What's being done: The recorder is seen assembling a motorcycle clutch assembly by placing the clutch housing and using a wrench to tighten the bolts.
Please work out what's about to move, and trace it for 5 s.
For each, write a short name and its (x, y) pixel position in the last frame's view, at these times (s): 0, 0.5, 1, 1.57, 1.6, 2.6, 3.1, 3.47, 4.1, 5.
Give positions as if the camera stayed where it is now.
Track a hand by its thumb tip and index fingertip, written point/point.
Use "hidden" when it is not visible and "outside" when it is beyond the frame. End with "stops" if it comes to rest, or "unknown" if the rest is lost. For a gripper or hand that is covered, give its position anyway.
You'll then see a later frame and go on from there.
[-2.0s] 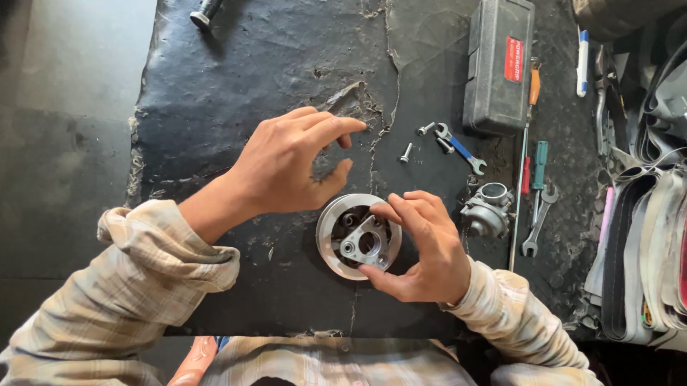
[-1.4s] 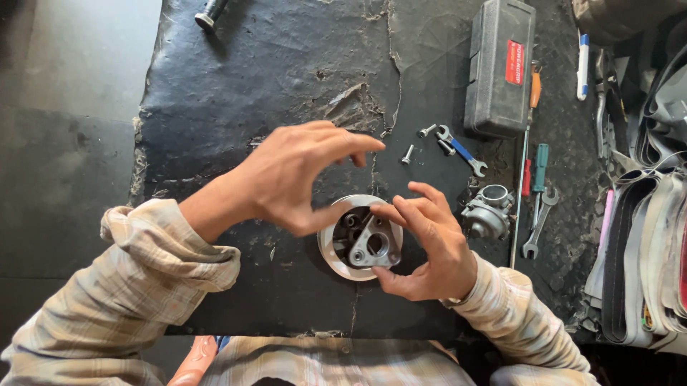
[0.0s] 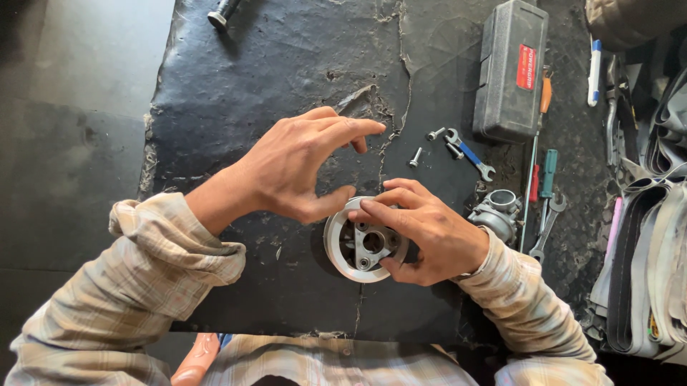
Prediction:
small silver bolt: (415, 158) (415, 158) (415, 158) (415, 158) (415, 158) (399, 240) stops
small silver bolt: (436, 134) (436, 134) (436, 134) (436, 134) (436, 134) (436, 134) (436, 134) (436, 134) (410, 166) (363, 222)
left hand: (340, 193)/(378, 123) (338, 196)/(377, 129) (339, 196)/(376, 128) (359, 161)/(358, 110) (359, 160)/(357, 110) (362, 157)/(355, 108) (361, 158)/(354, 110) (361, 158)/(354, 111) (355, 153)/(348, 107) (358, 155)/(347, 109)
right hand: (388, 263)/(362, 202) (393, 257)/(363, 204) (394, 260)/(363, 204) (449, 174)/(448, 150) (445, 174)/(442, 152) (403, 246)/(411, 235) (402, 255)/(405, 243) (407, 251)/(407, 229) (446, 155)/(433, 145) (368, 233)/(369, 216)

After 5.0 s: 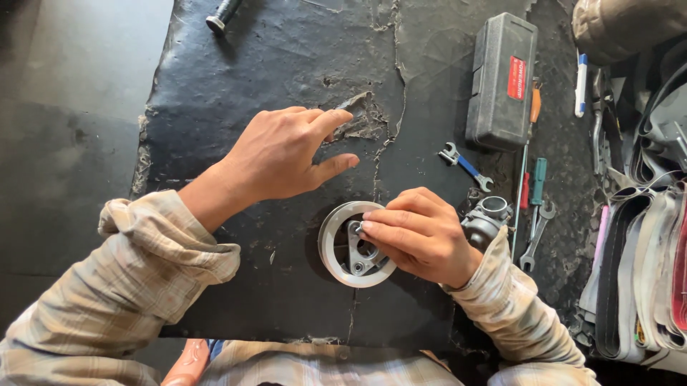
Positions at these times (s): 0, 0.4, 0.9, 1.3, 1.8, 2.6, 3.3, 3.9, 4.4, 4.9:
small silver bolt: (447, 158) (447, 158) (447, 158) (447, 158) (448, 156) (362, 263) stops
left hand: (354, 162)/(343, 117) (355, 162)/(342, 118) (355, 161)/(344, 118) (353, 161)/(343, 118) (353, 162)/(345, 117) (355, 162)/(345, 116) (355, 163)/(343, 119) (333, 233)/(368, 202) (345, 235)/(369, 223) (342, 237)/(365, 225)
right hand: (364, 238)/(365, 222) (370, 245)/(364, 231) (361, 245)/(361, 228) (360, 255)/(356, 229) (448, 166)/(448, 149) (378, 273)/(373, 266) (376, 280)/(370, 276) (375, 280)/(373, 257) (401, 251)/(393, 232) (400, 250)/(393, 229)

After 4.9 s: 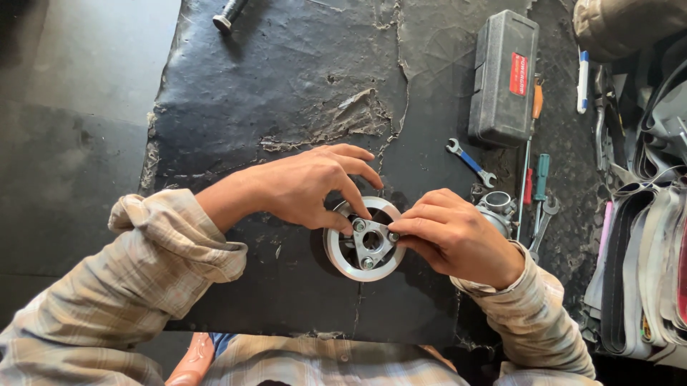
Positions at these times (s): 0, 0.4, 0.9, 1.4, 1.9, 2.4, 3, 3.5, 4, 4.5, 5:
left hand: (343, 235)/(366, 223) (337, 236)/(365, 221) (346, 233)/(370, 218) (341, 252)/(378, 209) (351, 289)/(393, 227) (354, 278)/(389, 233) (355, 280)/(390, 230) (351, 280)/(388, 230) (356, 281)/(390, 229) (353, 282)/(391, 230) (353, 283)/(391, 221)
right hand: (400, 248)/(393, 227) (402, 245)/(393, 224) (394, 256)/(395, 229) (403, 256)/(397, 230) (400, 253)/(398, 237) (397, 252)/(398, 238) (383, 249)/(411, 237) (383, 261)/(392, 250) (364, 276)/(374, 264) (362, 275)/(377, 268) (364, 273)/(375, 252)

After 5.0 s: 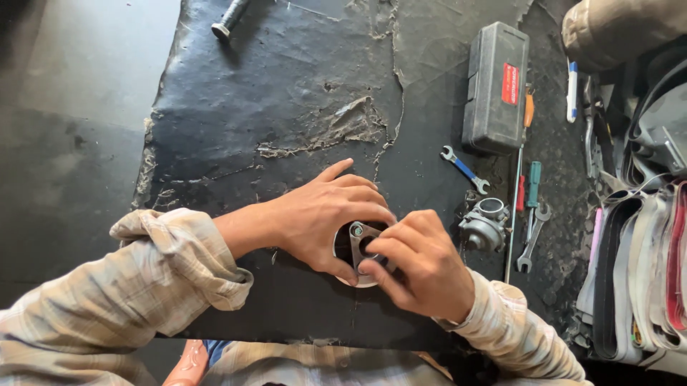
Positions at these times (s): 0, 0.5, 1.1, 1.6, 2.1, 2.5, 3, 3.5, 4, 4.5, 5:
triangular metal lifter plate: (365, 244) (366, 244) (363, 244) (365, 243) (381, 238) (395, 232) (384, 233) (388, 229) stops
round silver clutch assembly: (361, 244) (366, 240) (363, 239) (364, 239) (370, 238) (379, 233) stops
small silver bolt: hidden hidden hidden hidden (402, 236) (415, 230) (406, 232) stops
small silver bolt: (357, 229) (357, 225) (353, 223) (359, 219) (374, 217) (389, 212) (373, 216) (379, 212) stops
small silver bolt: (364, 268) (362, 262) (361, 261) (364, 261) (378, 260) (396, 253) (378, 253) stops
blue-handled open-end wrench: (465, 169) (465, 169) (465, 169) (465, 169) (466, 166) (458, 170) (459, 229) (442, 232) (435, 232) (435, 230) (439, 235)
left hand: (352, 284)/(388, 222) (352, 276)/(368, 186) (343, 283)/(370, 183) (330, 288)/(369, 180) (349, 283)/(378, 195) (367, 281)/(380, 189) (344, 283)/(381, 179) (339, 157)/(327, 78) (342, 154)/(333, 83) (343, 157)/(332, 87) (341, 158)/(332, 91)
right hand: (363, 274)/(374, 252) (359, 234)/(355, 220) (358, 236)/(354, 222) (347, 229)/(371, 220) (463, 172)/(469, 157) (454, 175)/(455, 162) (451, 238)/(446, 219) (453, 243)/(451, 232) (456, 248)/(438, 234) (438, 240)/(436, 228) (466, 262)/(449, 243)

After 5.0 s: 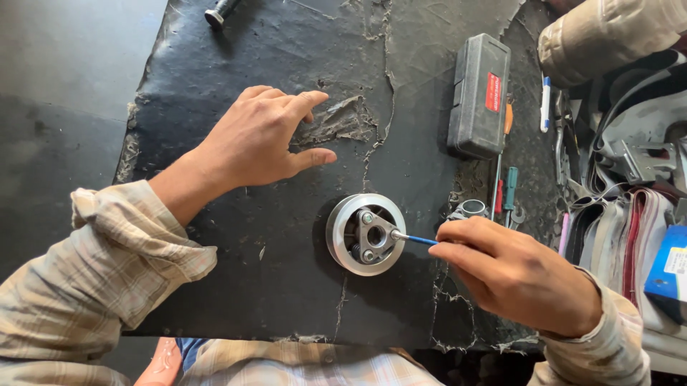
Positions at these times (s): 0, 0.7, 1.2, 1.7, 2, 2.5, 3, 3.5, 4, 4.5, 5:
blue-handled open-end wrench: (428, 241) (430, 243) (425, 244) (432, 231) (430, 234) (423, 243) (427, 234) (427, 241) (424, 239) (430, 234) (424, 219)
left hand: (331, 162)/(323, 95) (331, 163)/(324, 98) (330, 161)/(325, 98) (332, 163)/(326, 101) (331, 162)/(326, 103) (330, 163)/(323, 103) (330, 166)/(325, 106) (330, 166)/(324, 106) (331, 165)/(326, 108) (333, 181)/(330, 119) (352, 231)/(362, 165)
right hand: (453, 267)/(437, 249) (470, 276)/(449, 247) (427, 266)/(429, 241) (454, 250)/(454, 221) (444, 245)/(443, 227) (425, 269)/(430, 240) (450, 248)/(444, 228) (445, 272)/(447, 243) (406, 233)/(424, 226) (447, 249)/(458, 233) (438, 219)/(454, 216)

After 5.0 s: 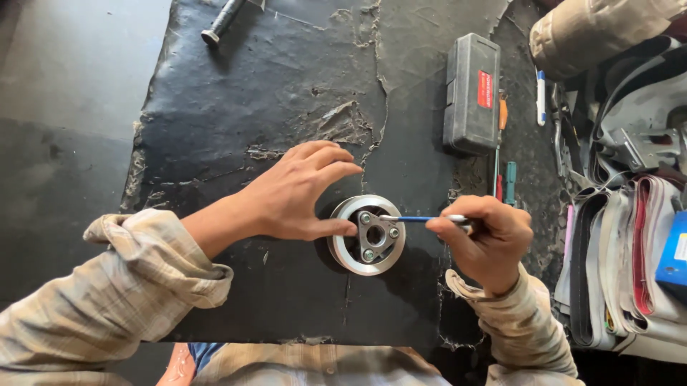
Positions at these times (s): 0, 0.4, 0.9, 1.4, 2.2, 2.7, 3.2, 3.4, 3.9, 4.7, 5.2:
blue-handled open-end wrench: (420, 219) (396, 213) (387, 210) (391, 219) (386, 202) (401, 203) (390, 206) (390, 209) (389, 210) (385, 220) (388, 208)
left hand: (350, 234)/(357, 169) (361, 237)/(355, 145) (362, 239)/(353, 142) (360, 242)/(352, 140) (304, 123)/(275, 60) (302, 126)/(278, 65) stops
right hand: (433, 218)/(448, 214) (401, 222)/(416, 209) (390, 214)/(389, 198) (397, 240)/(405, 230) (389, 199)/(388, 174) (418, 204)/(413, 170) (400, 214)/(387, 167) (398, 217)/(386, 174) (386, 218)/(391, 195) (382, 234)/(394, 221) (394, 213)/(394, 195)

